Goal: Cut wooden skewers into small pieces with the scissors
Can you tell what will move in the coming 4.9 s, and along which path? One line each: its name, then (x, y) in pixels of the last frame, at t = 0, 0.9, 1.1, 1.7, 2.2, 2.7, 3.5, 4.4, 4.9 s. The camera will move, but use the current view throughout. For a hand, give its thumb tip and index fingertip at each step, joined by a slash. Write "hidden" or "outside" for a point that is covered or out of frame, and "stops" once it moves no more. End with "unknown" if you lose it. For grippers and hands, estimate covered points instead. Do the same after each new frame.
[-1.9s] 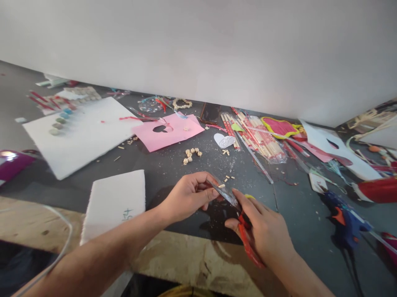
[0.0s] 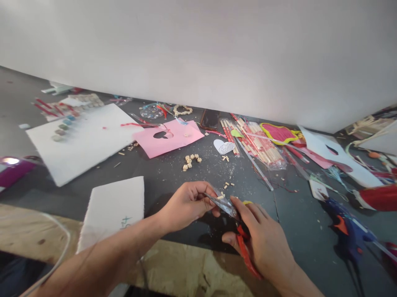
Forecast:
right hand: (225, 234)/(231, 199) (226, 235)/(231, 198) (224, 233)/(231, 199) (229, 225)/(233, 201) (223, 233)/(232, 198) (228, 225)/(232, 203) (226, 228)/(231, 204) (224, 231)/(232, 200) (230, 223)/(232, 204)

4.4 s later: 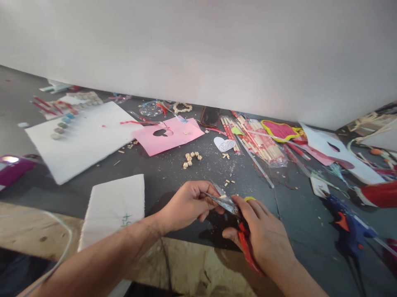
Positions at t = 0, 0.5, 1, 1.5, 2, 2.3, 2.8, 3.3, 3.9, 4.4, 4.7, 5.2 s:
left hand: (222, 202)/(218, 204) (226, 200)/(220, 204) (218, 204)/(221, 207) (225, 204)/(222, 208) (215, 206)/(219, 204) (221, 208)/(220, 209) (227, 204)/(222, 206) (220, 208)/(220, 210) (224, 201)/(219, 203) (221, 206)/(219, 208) (224, 208)/(221, 211) (225, 205)/(221, 210)
right hand: (225, 228)/(233, 198) (230, 221)/(233, 201) (224, 229)/(233, 196) (230, 221)/(234, 202) (224, 229)/(232, 196) (224, 230)/(232, 199) (229, 222)/(234, 201) (226, 227)/(232, 198) (229, 223)/(233, 201) (224, 228)/(231, 199) (231, 226)/(233, 205) (230, 227)/(233, 207)

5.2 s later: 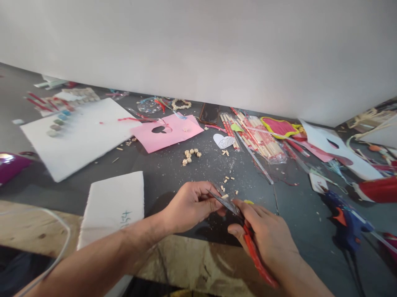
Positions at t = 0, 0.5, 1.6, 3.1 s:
scissors with red and yellow handles: (243, 222) (243, 223) (242, 221) (275, 178)
wooden skewer: (220, 199) (220, 199) (220, 200) (209, 189)
left hand: (225, 201)/(221, 205) (223, 202)/(222, 206) (226, 199)/(225, 207) (213, 181)/(211, 190)
right hand: (230, 223)/(232, 203) (230, 225)/(231, 204) (230, 220)/(233, 202) (283, 182)/(285, 174)

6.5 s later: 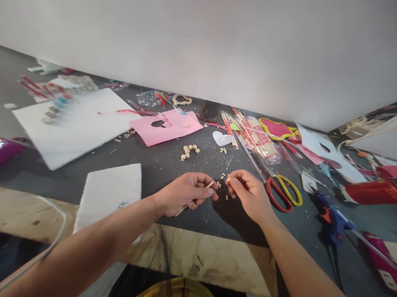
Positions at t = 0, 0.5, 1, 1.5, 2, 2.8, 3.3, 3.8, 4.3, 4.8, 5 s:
wooden skewer: (200, 195) (208, 191) (193, 185) (192, 183) (190, 179) (194, 189) (198, 186) (200, 192) (213, 191) (217, 194) (218, 194)
small cut skewer piece: (228, 180) (218, 184) hidden hidden hidden hidden hidden hidden hidden hidden hidden
left hand: (219, 189)/(218, 188) (223, 189)/(216, 200) (205, 164)/(211, 173) (204, 166)/(208, 169) (200, 163)/(203, 164) (209, 173)/(212, 178) (212, 172)/(213, 179) (216, 180)/(217, 185) (221, 189)/(220, 194) (223, 195)/(219, 203) (222, 195)/(221, 201)
right hand: (232, 178)/(230, 180) (222, 190)/(217, 190) (234, 181)/(231, 181) (240, 178)/(231, 173) (202, 212)/(193, 192) (240, 179)/(237, 176) (236, 183)/(233, 183) (230, 182)/(227, 182) (226, 194)/(220, 196) (225, 194)/(223, 188) (224, 195)/(221, 193)

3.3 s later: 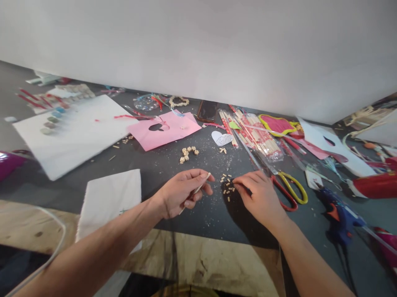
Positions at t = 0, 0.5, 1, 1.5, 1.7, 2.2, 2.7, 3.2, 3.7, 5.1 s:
wooden skewer: (197, 190) (200, 195) (213, 194) (217, 197) (218, 197) (219, 196) (218, 195) (219, 193) (220, 198) (220, 198)
left hand: (211, 174)/(213, 181) (216, 182)/(217, 188) (221, 192)/(221, 197) (223, 198)/(220, 206) (222, 198)/(222, 204) (220, 198)/(221, 203) (222, 196)/(220, 205) (221, 194)/(220, 201) (223, 198)/(222, 205) (218, 199)/(215, 204)
right hand: (238, 184)/(235, 184) (231, 183)/(228, 183) (226, 196)/(221, 199) (226, 196)/(224, 190) (224, 198)/(222, 196) (225, 197)/(222, 197) (230, 199)/(223, 190) (231, 200)/(227, 193) (228, 197)/(224, 200) (226, 194)/(225, 201)

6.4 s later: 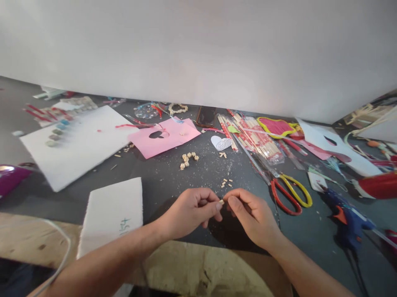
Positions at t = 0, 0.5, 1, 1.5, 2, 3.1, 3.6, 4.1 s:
left hand: (223, 204)/(221, 212) (223, 202)/(221, 210) (223, 202)/(222, 210) (223, 207)/(221, 214) (221, 207)/(222, 211) (220, 205)/(215, 215) (220, 203)/(215, 215) (218, 198)/(212, 210)
right hand: (229, 199)/(224, 203) (226, 205)/(223, 206) (226, 204)/(223, 205) (226, 204)/(223, 208) (227, 201)/(225, 207) (227, 201)/(226, 207) (227, 200)/(225, 205) (236, 189)/(231, 189)

